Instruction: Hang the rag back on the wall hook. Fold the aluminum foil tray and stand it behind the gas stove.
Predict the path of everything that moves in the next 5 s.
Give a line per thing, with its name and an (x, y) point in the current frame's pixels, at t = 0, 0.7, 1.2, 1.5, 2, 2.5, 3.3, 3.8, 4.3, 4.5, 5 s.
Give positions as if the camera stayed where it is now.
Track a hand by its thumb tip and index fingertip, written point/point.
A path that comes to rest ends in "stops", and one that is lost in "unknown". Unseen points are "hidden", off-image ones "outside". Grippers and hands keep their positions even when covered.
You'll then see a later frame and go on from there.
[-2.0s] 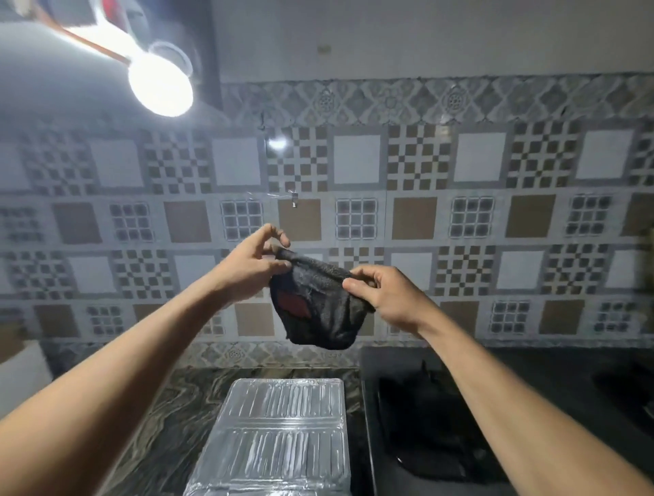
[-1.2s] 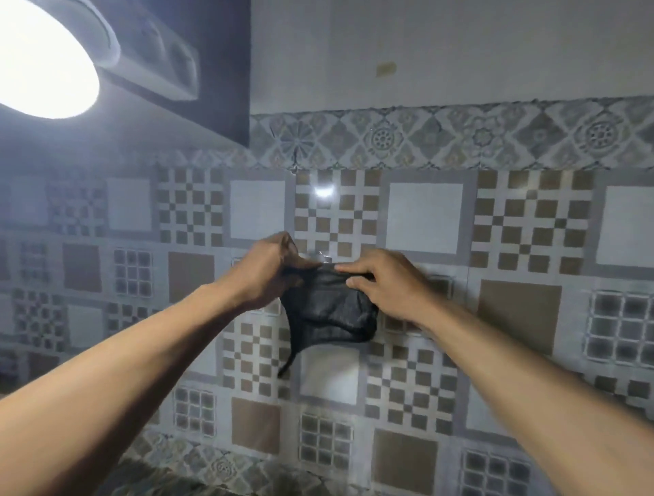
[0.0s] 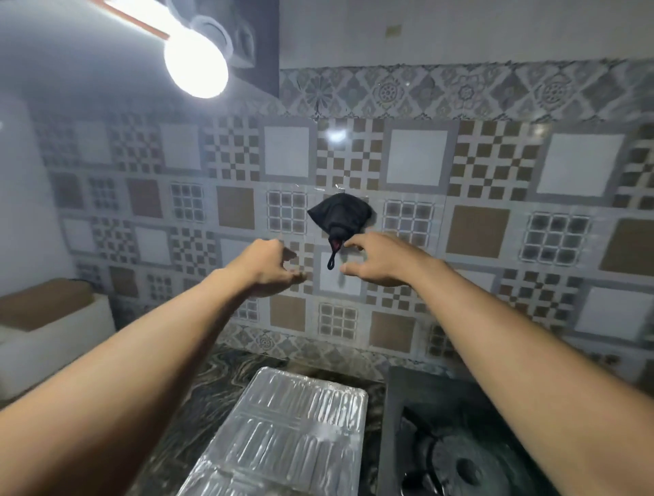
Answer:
folding aluminum foil tray: (281, 450) (281, 450) (281, 450) outside outside (279, 446) (302, 374) (307, 373) (318, 372) stops
left hand: (308, 274)/(292, 252) (225, 435)/(183, 423) outside outside outside (150, 397)/(149, 397) (220, 320)/(218, 319) (246, 312)/(177, 339) (262, 317)/(181, 336) (257, 323)/(179, 335) (273, 316)/(183, 329)
right hand: (341, 267)/(346, 242) (270, 413)/(264, 370) (259, 479)/(228, 451) (258, 494)/(206, 473) (234, 478)/(201, 426) (261, 347)/(256, 342) (315, 316)/(294, 309) (308, 317)/(280, 310) (314, 318)/(284, 316) (317, 317)/(284, 317) (312, 318)/(281, 319)

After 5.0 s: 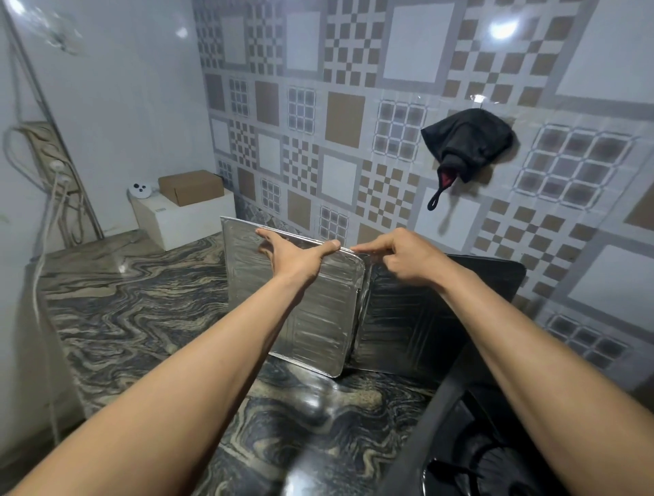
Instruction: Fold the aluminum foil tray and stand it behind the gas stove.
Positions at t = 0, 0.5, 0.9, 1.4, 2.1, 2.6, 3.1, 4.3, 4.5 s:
folding aluminum foil tray: (360, 310) (365, 298) (403, 287) (432, 298) (537, 336) (554, 341) (626, 369) (617, 355) (609, 352)
left hand: (341, 241)/(257, 230) (305, 252)/(278, 214) (321, 255)/(334, 241) (337, 256)/(360, 224) (423, 291)/(466, 264) (453, 311)/(493, 270) (477, 316)/(508, 268) (481, 321)/(488, 296) (478, 321)/(485, 277)
right hand: (384, 257)/(350, 247) (387, 253)/(373, 228) (438, 246)/(419, 222) (454, 255)/(429, 229) (592, 309)/(558, 264) (559, 294)/(529, 249) (638, 315)/(600, 274) (488, 299)/(488, 253) (481, 294)/(483, 253)

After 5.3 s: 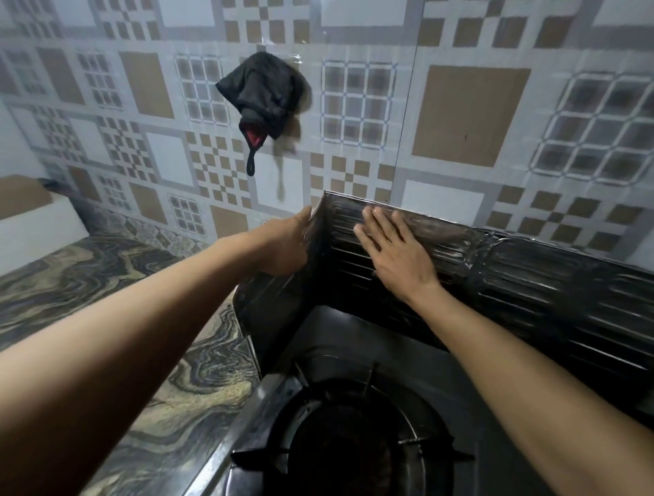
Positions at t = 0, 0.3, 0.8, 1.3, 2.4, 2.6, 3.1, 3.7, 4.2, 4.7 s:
folding aluminum foil tray: (429, 278) (423, 281) (421, 283) (411, 280) (416, 282) (423, 281) (415, 280) (419, 283) (421, 284) (425, 283)
left hand: (300, 249)/(305, 200) (298, 254)/(313, 196) (302, 277)/(287, 216) (269, 271)/(274, 263) (257, 275)/(288, 215) (272, 271)/(290, 212) (292, 254)/(320, 205) (420, 292)/(433, 232) (467, 282)/(446, 229) (456, 292)/(449, 225)
right hand: (376, 252)/(360, 220) (378, 248)/(358, 221) (385, 258)/(372, 217) (308, 242)/(306, 215) (303, 252)/(302, 190) (341, 257)/(336, 207) (404, 255)/(379, 229) (498, 289)/(482, 253) (517, 297)/(522, 247) (555, 304)/(561, 257)

